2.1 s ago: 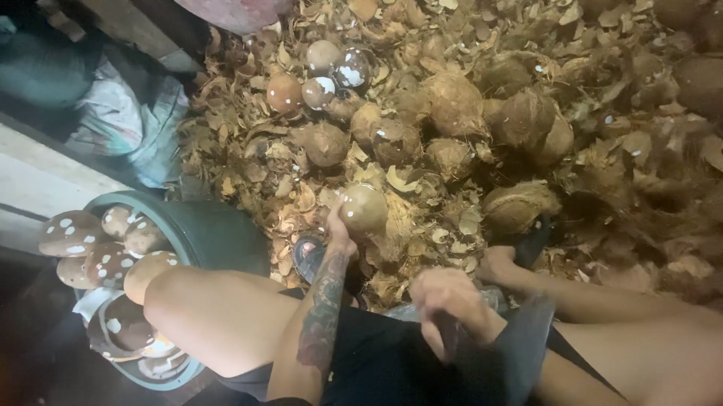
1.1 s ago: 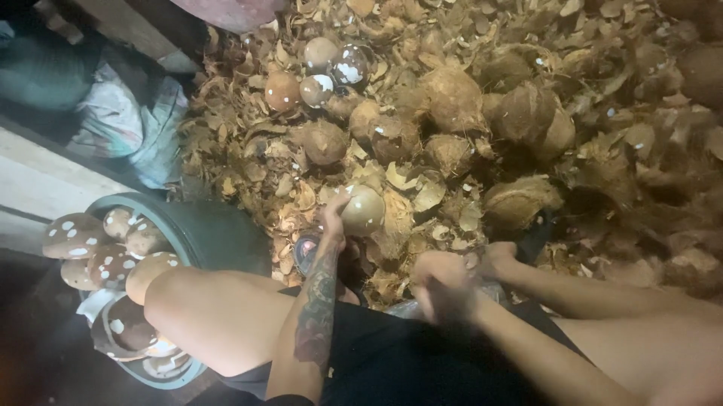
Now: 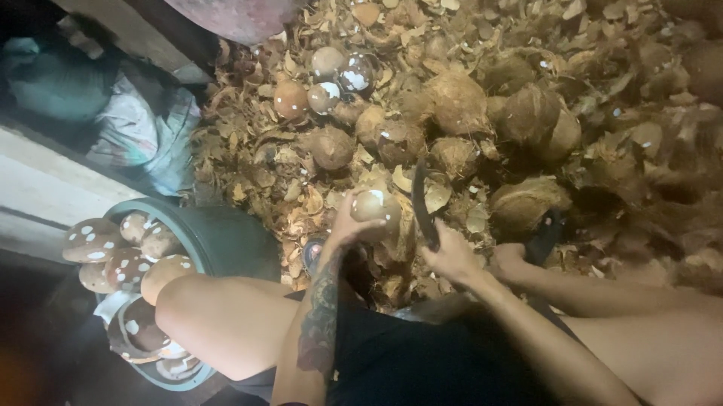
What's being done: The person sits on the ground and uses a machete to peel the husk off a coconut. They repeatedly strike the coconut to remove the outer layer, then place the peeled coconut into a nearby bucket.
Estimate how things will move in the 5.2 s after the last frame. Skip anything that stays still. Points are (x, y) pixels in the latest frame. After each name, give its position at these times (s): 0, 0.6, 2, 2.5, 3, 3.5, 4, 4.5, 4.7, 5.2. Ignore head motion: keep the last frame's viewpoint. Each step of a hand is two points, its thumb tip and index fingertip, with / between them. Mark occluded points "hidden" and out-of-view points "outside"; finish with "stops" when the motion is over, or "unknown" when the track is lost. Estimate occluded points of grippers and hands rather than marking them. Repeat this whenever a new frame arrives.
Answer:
curved machete: (421, 209) (419, 217) (398, 231) (423, 219) (440, 220) (414, 222) (418, 209) (415, 226) (413, 236) (432, 174)
peeled tan coconut with white patches: (375, 213) (376, 209) (377, 214) (379, 216) (388, 214) (401, 205) stops
left hand: (388, 229)/(366, 190) (391, 229)/(361, 189) (383, 242)/(372, 191) (392, 243)/(375, 193) (406, 241)/(378, 193) (399, 234)/(396, 180) (419, 239)/(406, 177) stops
right hand: (415, 258)/(421, 234) (429, 260)/(429, 257) (417, 277)/(409, 259) (425, 259)/(424, 245) (434, 250)/(444, 246) (418, 259)/(428, 244) (424, 240)/(443, 221) (426, 264)/(447, 238) (428, 273)/(447, 248) (450, 206)/(469, 195)

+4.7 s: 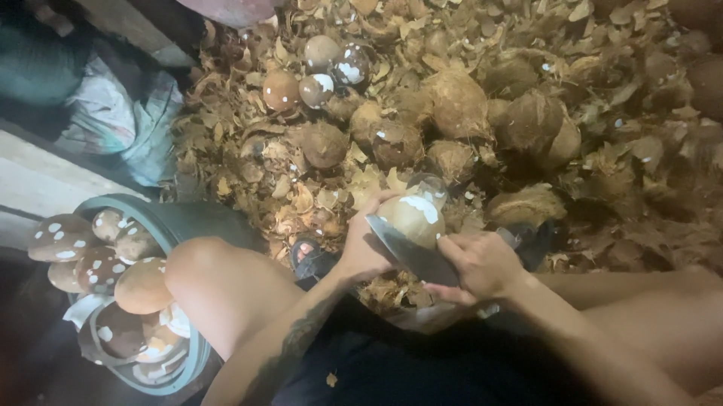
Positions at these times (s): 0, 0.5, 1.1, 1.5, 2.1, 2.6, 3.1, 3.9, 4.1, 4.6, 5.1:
curved machete: (411, 251) (433, 185) (413, 242) (491, 153) (423, 223) (428, 229) (430, 216) (465, 154) (443, 180) (434, 201) (438, 192)
peeled tan coconut with white patches: (408, 224) (406, 223) (406, 216) (403, 230) (402, 221) (404, 224) (403, 223) (417, 241) (405, 214) (372, 179) (371, 174)
left hand: (418, 262)/(404, 192) (418, 259)/(405, 189) (414, 253)/(394, 190) (413, 264)/(399, 188) (410, 243)/(399, 194) (411, 262)/(403, 184) (416, 263)/(410, 184) (420, 286)/(424, 202) (415, 237)/(397, 180) (374, 178)/(354, 156) (362, 154)/(355, 158)
right hand: (427, 293)/(447, 264) (451, 221)/(470, 208) (423, 280)/(446, 255) (493, 175)/(494, 204) (429, 255)/(444, 241) (447, 271)/(446, 241) (444, 253)/(460, 237) (466, 173)/(470, 200) (433, 198)/(455, 213) (440, 190)/(450, 214) (434, 182)/(449, 181)

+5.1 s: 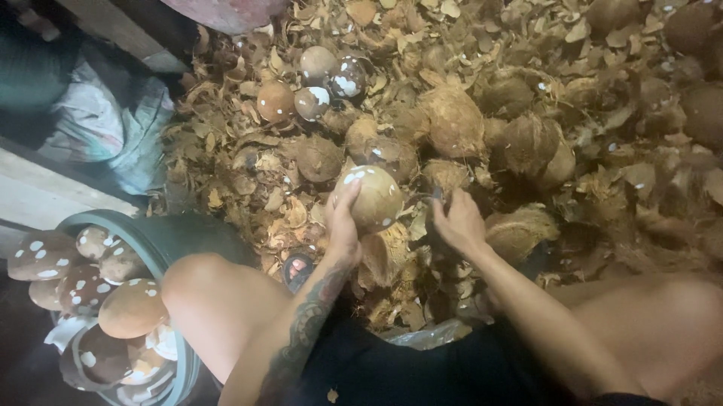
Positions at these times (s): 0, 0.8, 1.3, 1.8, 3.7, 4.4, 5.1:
curved machete: (436, 214) (436, 223) (436, 223) (436, 223) (447, 231) (493, 291) (406, 266)
peeled tan coconut with white patches: (369, 198) (405, 109) (380, 96) (375, 92) stops
brown fibrous coconut: (317, 159) (317, 159) (317, 159) (317, 159) (333, 171) (370, 249) (357, 248)
left hand: (361, 181)/(354, 181) (323, 156)/(331, 154) (297, 149)/(305, 148) (303, 142)/(312, 142) (345, 171)/(311, 148) (362, 234)/(357, 215) (352, 224)/(356, 226)
right hand: (432, 203)/(447, 201) (390, 93)/(424, 82) (386, 107)/(390, 108) (407, 128)/(414, 132) (464, 270)/(476, 254) (445, 312)/(442, 313) (415, 297)/(413, 283)

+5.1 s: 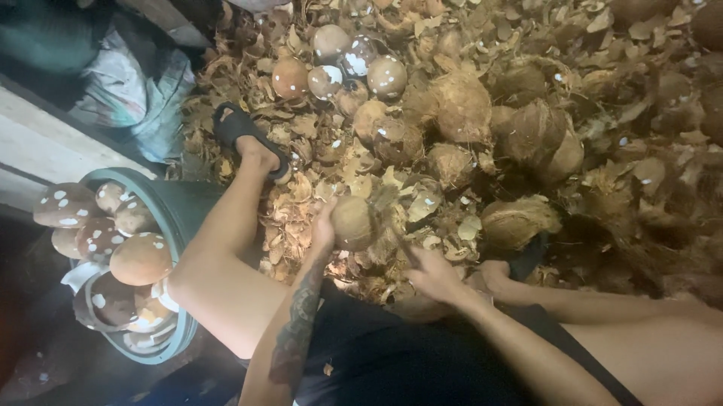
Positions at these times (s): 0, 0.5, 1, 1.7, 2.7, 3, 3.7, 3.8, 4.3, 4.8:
curved machete: (401, 246) (434, 182) (441, 183) (445, 166) (440, 186) (437, 185) (408, 254) (411, 249) (522, 281) (402, 263)
brown fibrous coconut: (354, 222) (361, 224) (377, 221) (390, 229) (375, 221) (352, 217) (358, 215) stops
left hand: (349, 196)/(353, 201) (353, 205)/(350, 196) (379, 214)/(372, 189) (397, 261)/(391, 202) (373, 240)/(374, 190) (360, 220)/(337, 186) (330, 193)/(345, 188) (337, 195)/(348, 188) (340, 191)/(344, 185) (343, 196)/(351, 186)
right hand: (408, 277)/(407, 264) (439, 228)/(447, 208) (399, 220)/(398, 213) (450, 175)/(449, 187) (455, 230)/(470, 214) (449, 230)/(463, 208) (410, 290)/(410, 290) (417, 297)/(418, 295) (431, 335)/(429, 332) (403, 302)/(406, 288)

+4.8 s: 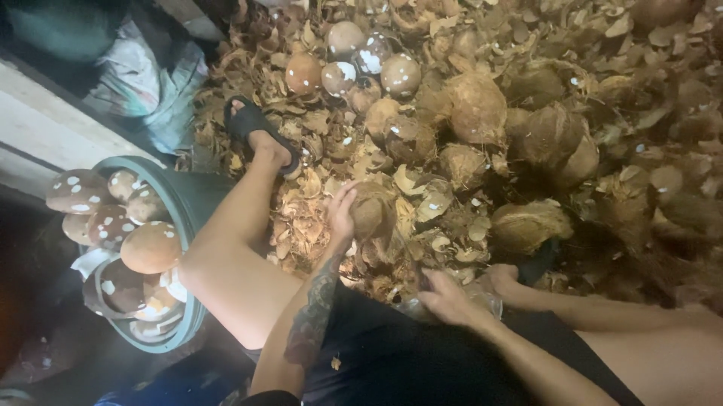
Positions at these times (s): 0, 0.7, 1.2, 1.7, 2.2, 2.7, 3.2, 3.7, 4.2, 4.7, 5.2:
curved machete: (411, 259) (421, 249) (422, 254) (413, 260) (519, 348) (495, 316) (417, 251) (434, 259) (455, 241) (404, 249) (460, 305)
right hand: (411, 298)/(414, 285) (426, 287)/(426, 291) (418, 293)/(428, 289) (424, 292)/(424, 287) (436, 323)/(429, 318) (454, 335)/(434, 334) (415, 305)/(416, 298) (432, 290)/(431, 286) (442, 307)/(444, 309) (418, 288)/(422, 297) (432, 331)/(426, 313)

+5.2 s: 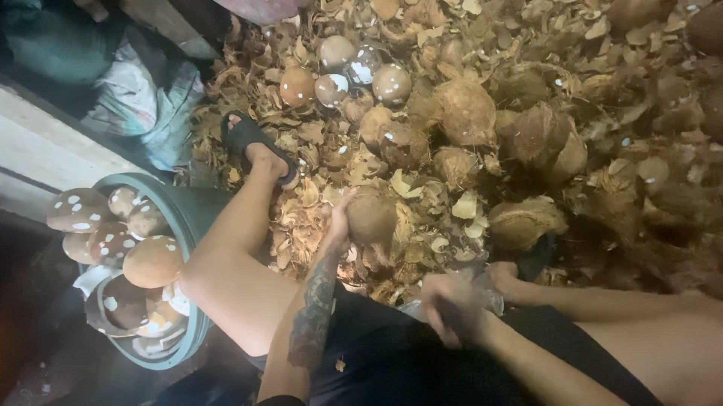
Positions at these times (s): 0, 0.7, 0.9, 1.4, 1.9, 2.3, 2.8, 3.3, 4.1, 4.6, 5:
curved machete: (463, 304) (409, 252) (428, 240) (534, 309) (430, 252) (418, 258) (430, 259) (418, 258) (433, 228) (420, 244) (432, 225)
left hand: (357, 190)/(360, 193) (363, 192)/(366, 195) (357, 192)/(360, 197) (362, 200)/(359, 187) (370, 202)/(364, 186) (384, 205)/(368, 186) (370, 203)/(362, 185) (358, 190)/(359, 201) (368, 191)/(361, 182) (378, 200)/(374, 191) (363, 198)/(365, 189)
right hand: (437, 332)/(430, 315) (418, 304)/(427, 301) (424, 287)/(431, 289) (445, 333)/(446, 331) (435, 319)/(430, 289) (429, 301)/(428, 297) (418, 343)/(418, 324) (426, 320)/(424, 312) (425, 272)/(426, 266) (418, 285)/(420, 281) (423, 275)/(427, 272)

